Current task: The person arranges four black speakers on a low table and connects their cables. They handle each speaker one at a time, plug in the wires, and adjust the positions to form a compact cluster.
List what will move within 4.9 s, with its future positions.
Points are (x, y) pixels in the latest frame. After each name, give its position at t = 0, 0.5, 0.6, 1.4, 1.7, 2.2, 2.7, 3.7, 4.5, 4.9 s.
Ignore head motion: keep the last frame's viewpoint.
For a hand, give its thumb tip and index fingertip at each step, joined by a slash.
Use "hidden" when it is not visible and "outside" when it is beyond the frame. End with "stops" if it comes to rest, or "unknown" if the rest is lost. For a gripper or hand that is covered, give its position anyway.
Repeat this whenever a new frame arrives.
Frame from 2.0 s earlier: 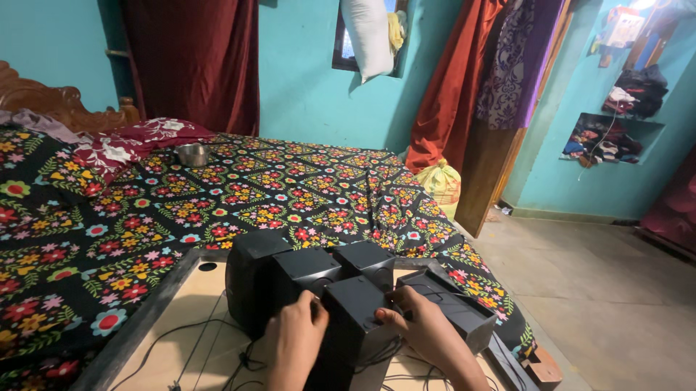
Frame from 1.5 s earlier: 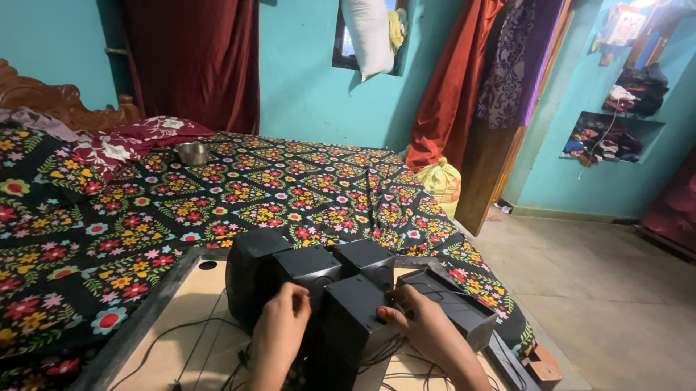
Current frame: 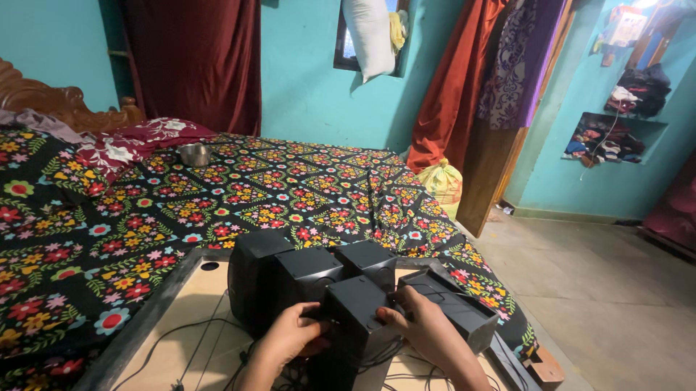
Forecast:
black speaker: (357, 329) (358, 329) (359, 329) (360, 329) (359, 329) (358, 331) (360, 342) (368, 348) (399, 331) (316, 324)
black speaker cable: (370, 356) (371, 357) (371, 356) (368, 358) (366, 358) (364, 362) (364, 375) (363, 371) (393, 383) hidden
left hand: (322, 326)/(322, 310) (321, 325)/(323, 314) (320, 325)/(319, 309) (322, 318)/(330, 316) (324, 321)/(328, 306) (314, 307)/(312, 302) (317, 303)/(320, 308) (270, 331)/(247, 336) (315, 334)/(308, 318) (267, 322)/(277, 311)
right hand: (379, 311)/(392, 301) (380, 310)/(391, 299) (381, 310)/(393, 301) (381, 311)/(395, 303) (380, 311)/(394, 303) (378, 317)/(398, 308) (385, 385)/(377, 282) (389, 375)/(379, 280) (435, 370)/(422, 266) (327, 362)/(345, 280)

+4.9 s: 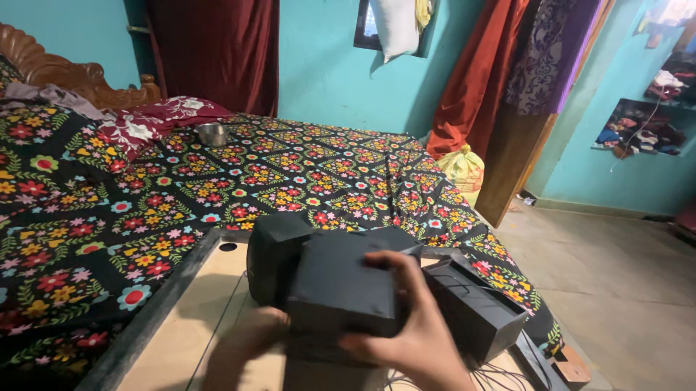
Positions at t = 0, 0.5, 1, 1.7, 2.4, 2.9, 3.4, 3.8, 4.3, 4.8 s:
black speaker: (340, 310) (172, 318) (181, 317) stops
black speaker: (327, 273) (327, 273) (327, 273) (337, 276) (381, 293) (402, 285) (424, 292) (438, 299) (427, 310) (424, 322)
long black speaker cable: (326, 356) (326, 356) (326, 356) (326, 356) (326, 356) (326, 356) (326, 356) (309, 321) (343, 285) (364, 301)
left hand: (283, 303)/(293, 293) (141, 250)/(137, 255) (262, 238)/(246, 225) (342, 285)/(284, 236) (376, 318)/(316, 226) (401, 314)/(356, 230) (374, 359)/(358, 297) (384, 318)/(375, 279) (333, 286)/(336, 285) (350, 304)/(355, 298)
right hand: (347, 348)/(366, 264) (167, 362)/(217, 290) (271, 344)/(273, 298) (390, 293)/(387, 278) (380, 301)/(406, 232) (393, 291)/(422, 238) (450, 293)/(460, 234) (483, 311)/(475, 234) (435, 308)/(442, 248) (427, 335)/(427, 269)

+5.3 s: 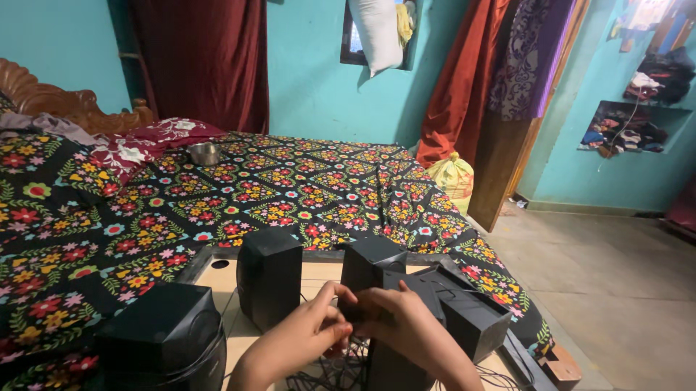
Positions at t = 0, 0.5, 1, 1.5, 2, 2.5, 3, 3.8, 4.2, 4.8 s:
long black speaker cable: (348, 315) (341, 300) (345, 307) (350, 297) (330, 309) (367, 280) (341, 285) (360, 274) (351, 254) (378, 279)
left hand: (349, 329)/(352, 306) (286, 341)/(296, 338) (338, 304)/(337, 303) (326, 324)/(327, 328) (329, 295)/(330, 299) (334, 300)/(335, 301) (341, 285)/(336, 282) (329, 291)/(331, 292) (321, 278)/(324, 284) (316, 296)/(318, 299)
right hand: (359, 331)/(353, 306) (395, 293)/(393, 293) (348, 321)/(355, 259) (398, 303)/(375, 290) (378, 318)/(385, 260) (421, 268)/(416, 263) (356, 292)/(354, 275) (415, 274)/(412, 266) (399, 256)/(396, 253) (467, 274)/(464, 263)

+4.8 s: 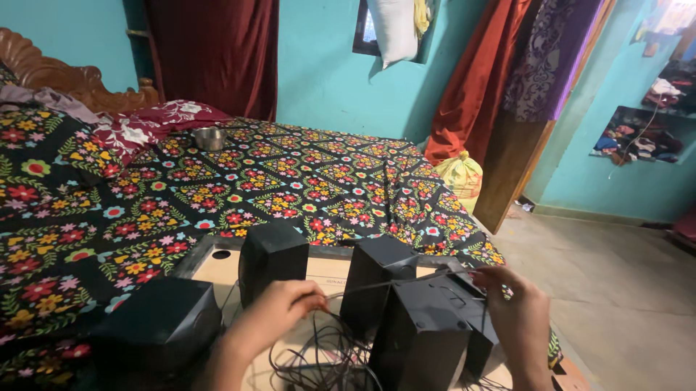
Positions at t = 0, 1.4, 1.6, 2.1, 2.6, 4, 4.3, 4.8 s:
long black speaker cable: (391, 283) (368, 303) (369, 316) (381, 292) (386, 321) (404, 289) (400, 292) (405, 312)
left hand: (323, 297)/(325, 300) (355, 321)/(353, 320) (360, 324)/(361, 324) (301, 292)/(300, 300) (384, 326)/(375, 321) (326, 307)/(326, 305) (303, 310)/(304, 316) (405, 324)/(396, 318)
right hand: (481, 279)/(478, 267) (378, 323)/(375, 291) (381, 323)/(374, 302) (492, 299)/(492, 283) (397, 325)/(400, 280) (500, 282)/(489, 277) (535, 272)/(528, 264) (414, 314)/(409, 306)

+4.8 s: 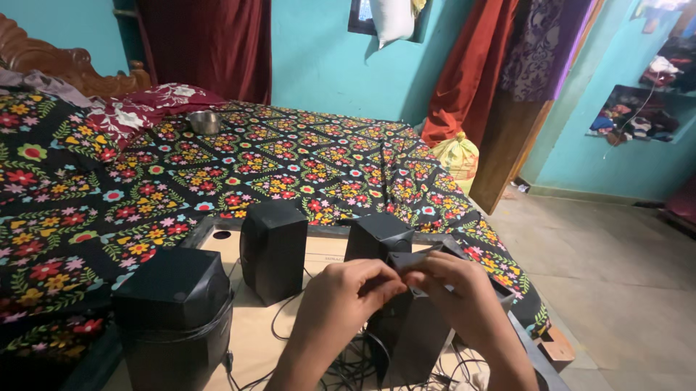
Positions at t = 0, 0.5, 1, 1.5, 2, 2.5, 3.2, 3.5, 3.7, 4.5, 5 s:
long black speaker cable: (402, 277) (404, 253) (389, 265) (410, 251) (409, 253) (411, 285) (443, 280) (363, 266) (386, 290) (446, 295) (452, 252)
left hand: (402, 287)/(393, 282) (292, 269)/(295, 269) (385, 269)/(377, 266) (345, 262)/(342, 259) (292, 271)/(288, 270) (408, 286)/(395, 282) (300, 299)/(305, 314) (337, 266)/(338, 275) (389, 288)/(381, 291) (403, 298)/(388, 252) (267, 272)/(286, 260)
right hand: (410, 280)/(406, 274) (545, 245)/(543, 238) (443, 293)/(424, 254) (487, 250)/(484, 246) (531, 244)/(534, 243) (415, 301)/(413, 249) (656, 271)/(637, 271) (486, 279)/(496, 260) (422, 298)/(423, 246) (556, 246)/(537, 243) (635, 257)/(615, 254)

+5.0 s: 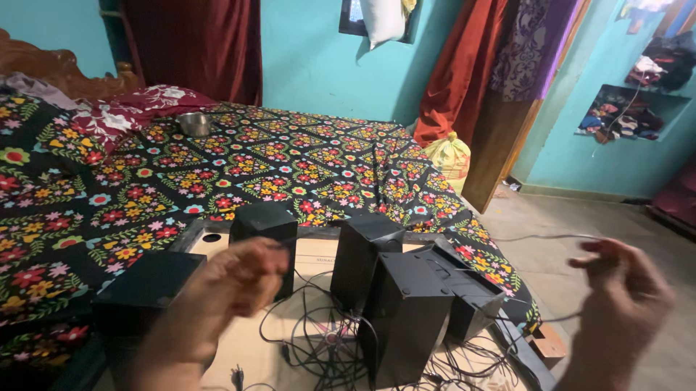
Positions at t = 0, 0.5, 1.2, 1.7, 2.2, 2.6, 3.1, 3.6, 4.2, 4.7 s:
long black speaker cable: (435, 245) (375, 262) (415, 258) (415, 263) (396, 285) (430, 262) (417, 255) (381, 285) (456, 265) (342, 287)
left hand: (248, 271)/(268, 258) (350, 259)/(353, 257) (313, 281)/(311, 287) (296, 255)/(299, 252) (390, 290)/(377, 287) (324, 285)/(324, 292) (252, 266)/(257, 265) (385, 296)/(373, 285) (303, 279)/(303, 279) (332, 271)/(326, 270)
right hand: (615, 245)/(596, 243) (479, 243)/(484, 208) (539, 235)/(533, 237) (560, 241)/(566, 230) (405, 299)/(402, 290) (559, 248)/(539, 246) (590, 242)/(585, 239) (384, 303)/(379, 267) (630, 246)/(610, 240) (488, 255)/(488, 223)

